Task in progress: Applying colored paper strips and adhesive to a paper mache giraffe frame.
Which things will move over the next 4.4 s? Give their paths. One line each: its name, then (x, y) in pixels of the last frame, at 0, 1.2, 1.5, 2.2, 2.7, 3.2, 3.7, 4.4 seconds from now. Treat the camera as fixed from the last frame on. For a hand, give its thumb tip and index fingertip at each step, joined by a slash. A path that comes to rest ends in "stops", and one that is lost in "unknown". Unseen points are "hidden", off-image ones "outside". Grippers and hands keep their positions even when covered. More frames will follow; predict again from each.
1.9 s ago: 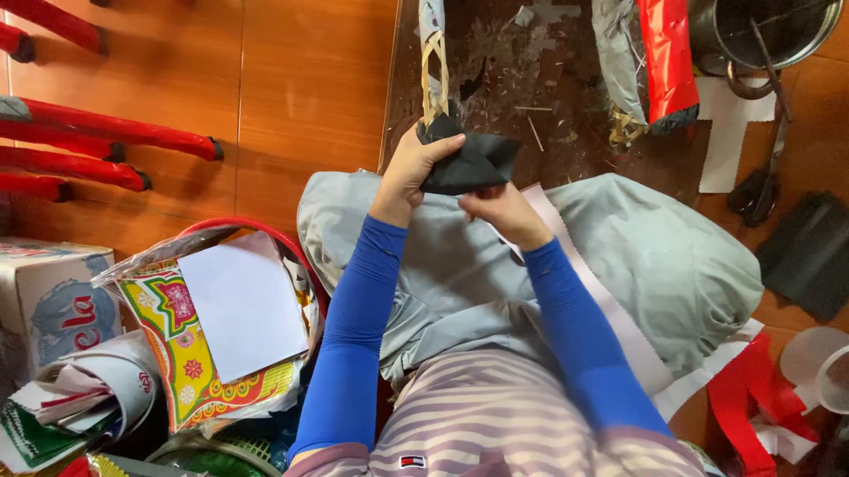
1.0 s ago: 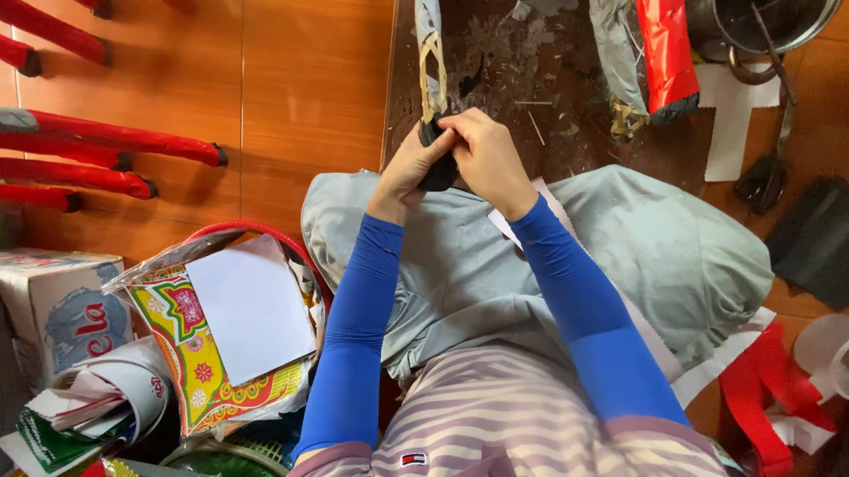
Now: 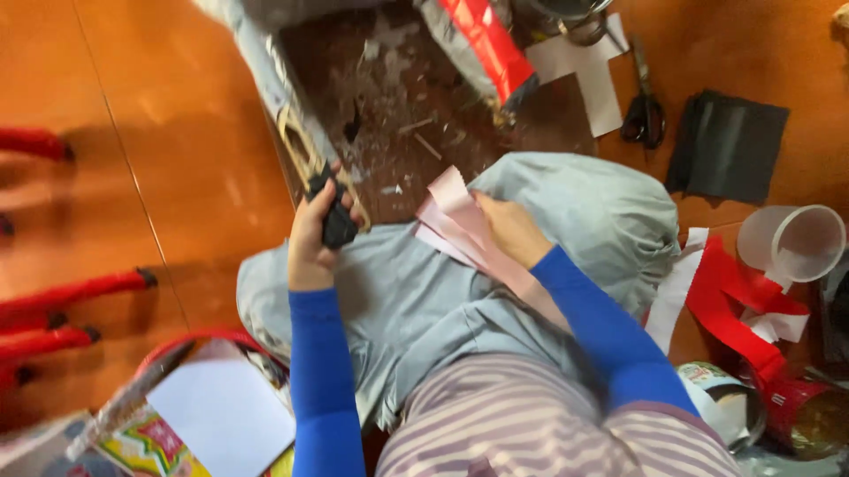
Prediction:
paper mache giraffe frame: (272, 60) outside (261, 79) (274, 116) (274, 116) (283, 123) (278, 119) (268, 117)
black paper square: (332, 212) (340, 204) (340, 198) (352, 239) (352, 239) (360, 246) (348, 246) (287, 266)
red paper strip with white back: (478, 232) (586, 53) (491, 151) (393, 173) (414, 181) (413, 167) (397, 172) (199, 191)
left hand: (327, 185)/(336, 165) (332, 171)/(341, 168) (308, 165)/(345, 172) (311, 221)/(319, 224) (324, 222)/(330, 222) (368, 213)/(335, 192) (352, 218)/(319, 193) (216, 149)/(172, 126)
right hand: (489, 212)/(476, 193) (573, 10)/outside (429, 164)/(404, 129) (380, 225)/(361, 202) (375, 196)/(368, 187) (373, 195)/(369, 186) (325, 194)/(324, 178) (323, 201)/(320, 178)

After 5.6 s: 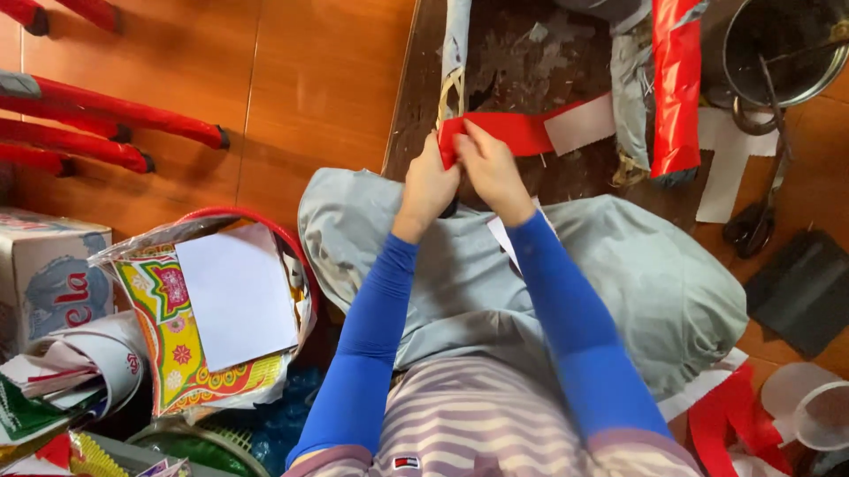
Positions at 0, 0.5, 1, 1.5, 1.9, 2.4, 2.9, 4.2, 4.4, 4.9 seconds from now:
paper mache giraffe frame: (456, 40) outside outside outside outside outside outside outside outside outside
red paper strip with white back: (517, 133) (443, 141) (501, 60) (450, 104) (445, 123) (441, 147) (469, 81) (453, 58) (452, 60) (442, 117)
left hand: (462, 158)/(442, 130) (459, 171)/(409, 111) (511, 102)/(485, 14) (458, 124)/(438, 94) (460, 145)/(423, 87) outside (467, 89)/(433, 45) (450, 22)/outside (459, 61)/(433, 24) (472, 90)/outside
right hand: (469, 130)/(465, 119) (441, 123)/(437, 117) (462, 117)/(463, 119) (476, 122)/(464, 134) (441, 83)/(428, 76) (429, 98)/(481, 54) (472, 86)/(466, 97) (472, 40)/(460, 52) (478, 60)/(469, 65) outside/(429, 16)

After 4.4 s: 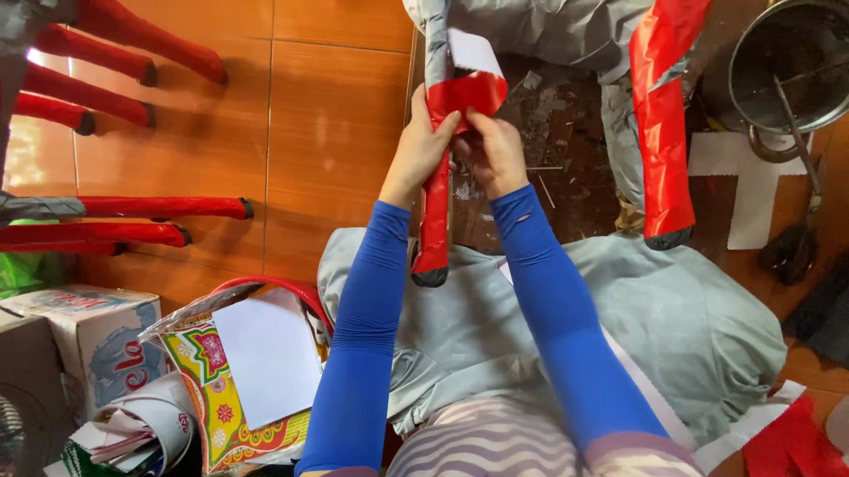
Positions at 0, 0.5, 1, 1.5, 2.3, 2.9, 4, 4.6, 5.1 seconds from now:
paper mache giraffe frame: (544, 29) (542, 15) (547, 4) outside outside outside outside outside outside
red paper strip with white back: (451, 113) (448, 169) (436, 156) (408, 123) (431, 140) (451, 149) (446, 136) (444, 150) (447, 149)
glue applicator stick: (795, 130) (795, 130) (795, 130) (808, 61) (748, 33) (466, 72) (785, 113) stops
left hand: (456, 115)/(429, 81) (470, 144)/(421, 64) (425, 41)/outside (412, 11)/(424, 7) (409, 33)/(415, 4) (423, 68)/(416, 15) (418, 20)/(427, 2) (439, 64)/(405, 33) (420, 49)/(363, 11)
right hand: (477, 108)/(468, 114) (433, 56)/(424, 74) (469, 53)/(462, 42) (826, 92)/(838, 75) (775, 114)/(739, 119) (491, 127)/(487, 109) (455, 74)/(449, 77) (473, 62)/(470, 72) (425, 23)/(422, 24)

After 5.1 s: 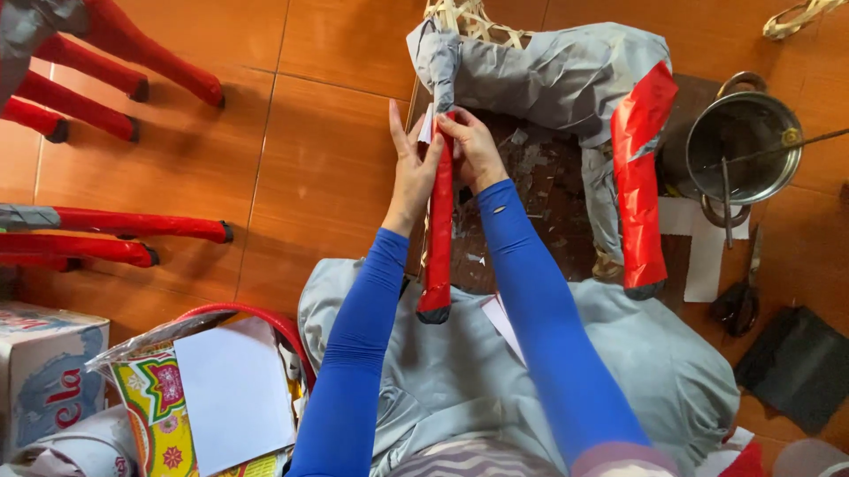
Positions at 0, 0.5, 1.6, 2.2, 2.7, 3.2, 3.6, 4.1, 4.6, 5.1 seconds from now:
paper mache giraffe frame: (544, 80) (543, 89) (561, 163) (502, 126) stops
red paper strip with white back: (439, 219) (436, 240) (547, 272) (515, 251) stops
black paper square: (796, 367) (796, 367) (796, 367) (796, 367) (814, 370) (810, 364) (814, 375) (809, 378) (838, 387) outside
black paper square: hidden hidden hidden hidden hidden hidden hidden hidden (816, 370) outside
left hand: (441, 140)/(392, 105) (470, 126)/(450, 85) (370, 368)/(422, 315) (449, 284)/(480, 272) (494, 419)/(491, 430) (495, 401)/(499, 416) (500, 400)/(505, 410) (501, 402)/(507, 408) (506, 412)/(509, 424) (508, 419)/(512, 430)
right hand: (440, 117)/(437, 118) (474, 157)/(433, 149) (603, 394)/(563, 331) (789, 391)/(784, 398) (755, 376)/(763, 379) (748, 368)/(751, 386) (767, 383)/(769, 380) (745, 382)/(777, 353) (820, 412)/(836, 400) outside

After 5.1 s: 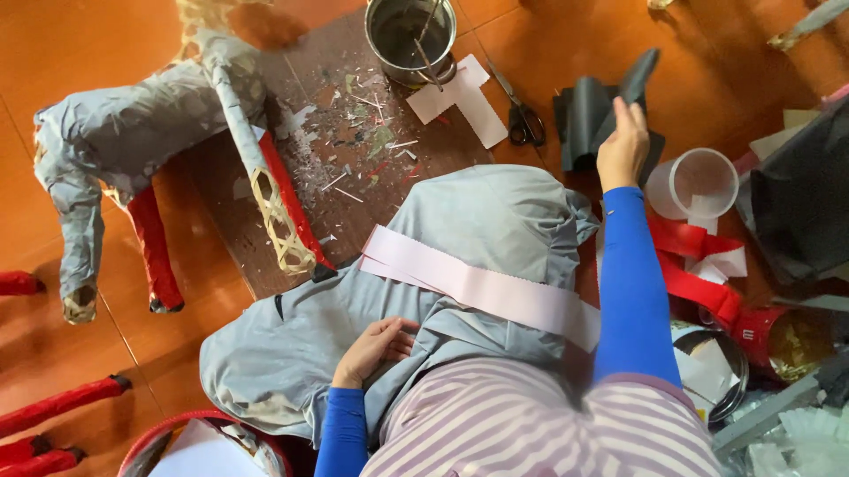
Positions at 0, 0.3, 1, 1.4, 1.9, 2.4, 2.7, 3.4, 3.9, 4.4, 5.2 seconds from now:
paper mache giraffe frame: (146, 119) (146, 119) (146, 119) (146, 119) (146, 119) (132, 121) (120, 162) (138, 215) (138, 215) (240, 185) (265, 194)
black paper square: (631, 90) (644, 87) (670, 54) (411, 184) (326, 294) (340, 303) (344, 299) (314, 282) (302, 272) (240, 249) (254, 247)
black paper square: (584, 117) (578, 97) stops
left hand: (400, 322)/(415, 329) (401, 319)/(418, 324) (405, 323)/(419, 330) (398, 311)/(402, 288) (344, 297)/(353, 292) (348, 291)/(361, 286) (349, 290)/(360, 285) (322, 297)/(332, 287) (308, 293)/(334, 276) (334, 278)/(328, 256) (306, 257)/(300, 255)
right hand: (616, 128)/(611, 102) (622, 125)/(631, 99) (619, 116)/(643, 81) (436, 250)/(435, 247) (351, 247)/(347, 247) (294, 246)/(288, 209) (313, 246)/(304, 211) (382, 242)/(384, 245) (373, 275)/(350, 236) (329, 243)/(331, 239) (324, 244)/(326, 236)

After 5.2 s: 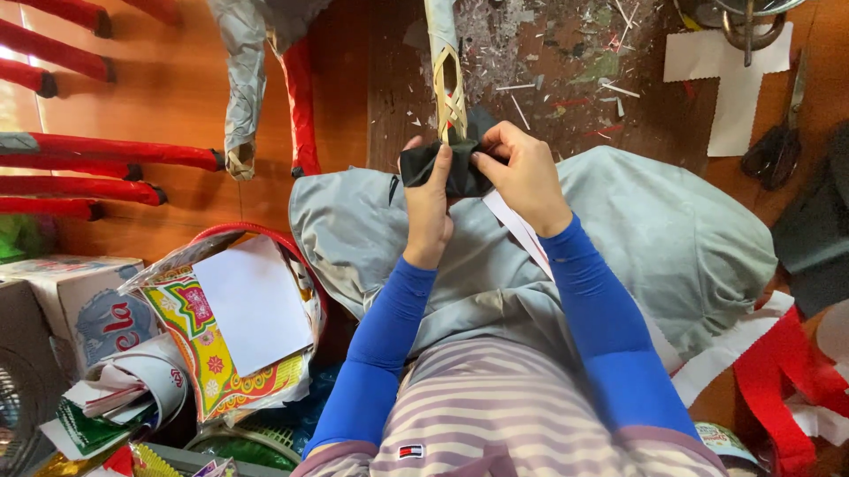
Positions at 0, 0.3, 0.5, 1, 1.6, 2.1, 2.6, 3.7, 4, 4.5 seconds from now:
paper mache giraffe frame: (444, 53) (444, 56) (441, 49) (430, 30) (438, 33) (429, 53) outside outside outside outside
black paper square: (451, 163) (453, 160) (458, 155) (474, 160) (448, 161) (444, 154) (454, 163) (456, 151) (450, 148) (439, 179)
red paper strip with white back: (520, 232) (520, 232) (520, 232) (520, 232) (520, 232) (529, 226) (602, 215) outside (614, 87) (543, 103)
left hand: (441, 151)/(429, 139) (464, 153)/(424, 109) (468, 139)/(424, 99) (470, 140)/(444, 110) (459, 137)/(462, 125) (462, 132)/(460, 138) (472, 141)/(466, 138) (471, 134)/(469, 133) (424, 97)/(462, 113) (415, 146)/(424, 151)
right hand: (476, 157)/(482, 148) (467, 151)/(473, 141) (465, 149)/(469, 138) (526, 168)/(521, 156) (472, 163)/(470, 140) (522, 191)/(537, 159) (585, 146)/(588, 135) outside (512, 118)/(498, 99) (461, 179)/(439, 156)

